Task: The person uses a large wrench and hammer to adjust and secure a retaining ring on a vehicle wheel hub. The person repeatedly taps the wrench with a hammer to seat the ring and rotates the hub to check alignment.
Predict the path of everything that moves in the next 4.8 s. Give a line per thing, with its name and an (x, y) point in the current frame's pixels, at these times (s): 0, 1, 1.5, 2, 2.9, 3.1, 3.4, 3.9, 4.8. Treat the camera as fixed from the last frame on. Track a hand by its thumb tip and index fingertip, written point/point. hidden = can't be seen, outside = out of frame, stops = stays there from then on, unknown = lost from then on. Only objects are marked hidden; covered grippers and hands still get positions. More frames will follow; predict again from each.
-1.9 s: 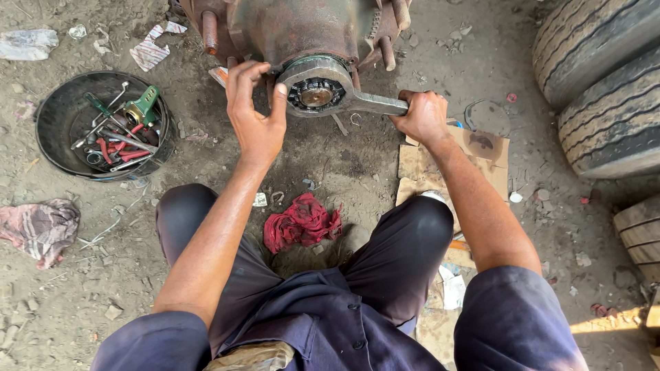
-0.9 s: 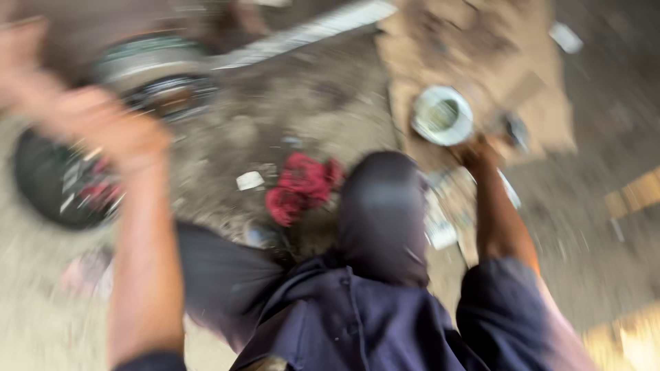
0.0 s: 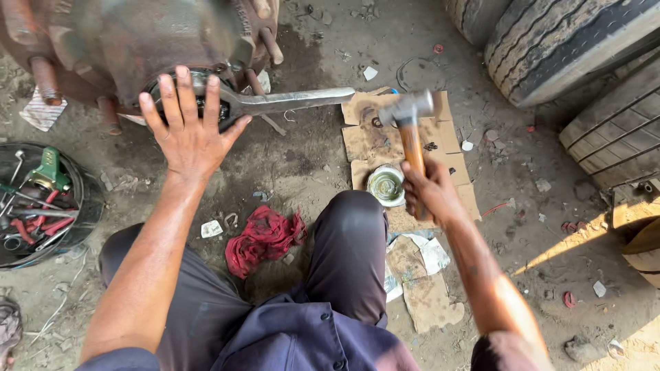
large steel ring wrench: (242, 104) (247, 107) (244, 111) (246, 115) (235, 127) stops
hammer with wooden handle: (409, 134) (502, 116) (459, 52) (359, 108) (494, 83) (440, 90) (386, 99) (328, 140) (419, 87)
left hand: (237, 128)/(205, 86) (244, 127)/(191, 101) (244, 128)/(186, 102) (229, 137)/(177, 103) (217, 148)/(123, 111) (212, 151)/(123, 109) (220, 155)/(130, 109) (180, 143)/(97, 108) (145, 143)/(82, 113)
right hand: (405, 164)/(404, 169) (486, 92)/(471, 105) (446, 102)/(435, 123) (361, 128)/(364, 147) (501, 81)/(476, 99) (400, 111)/(389, 129) (387, 132)/(388, 151) (332, 149)/(333, 164) (411, 117)/(401, 133)

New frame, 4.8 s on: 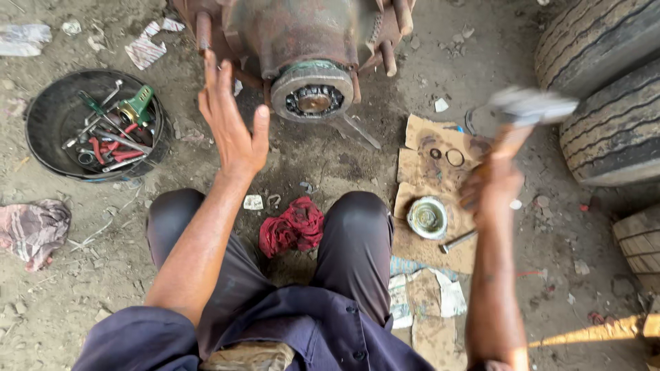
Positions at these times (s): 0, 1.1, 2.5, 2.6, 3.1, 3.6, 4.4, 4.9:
hammer with wooden handle: (514, 134) (423, 151) (467, 149) (547, 151) (425, 152) (375, 166) (399, 159) (367, 174)
left hand: (264, 106)/(224, 64) (268, 104)/(235, 65) (258, 101)/(231, 65) (255, 100)/(225, 66) (261, 102)/(235, 69) (262, 100)/(232, 66) (281, 96)/(240, 61) (282, 91)/(236, 56)
right hand: (496, 159)/(477, 171) (421, 172)/(414, 185) (454, 174)/(444, 185) (529, 170)/(502, 181) (420, 175)/(412, 190) (378, 177)/(373, 192) (396, 178)/(392, 191) (376, 183)/(369, 195)

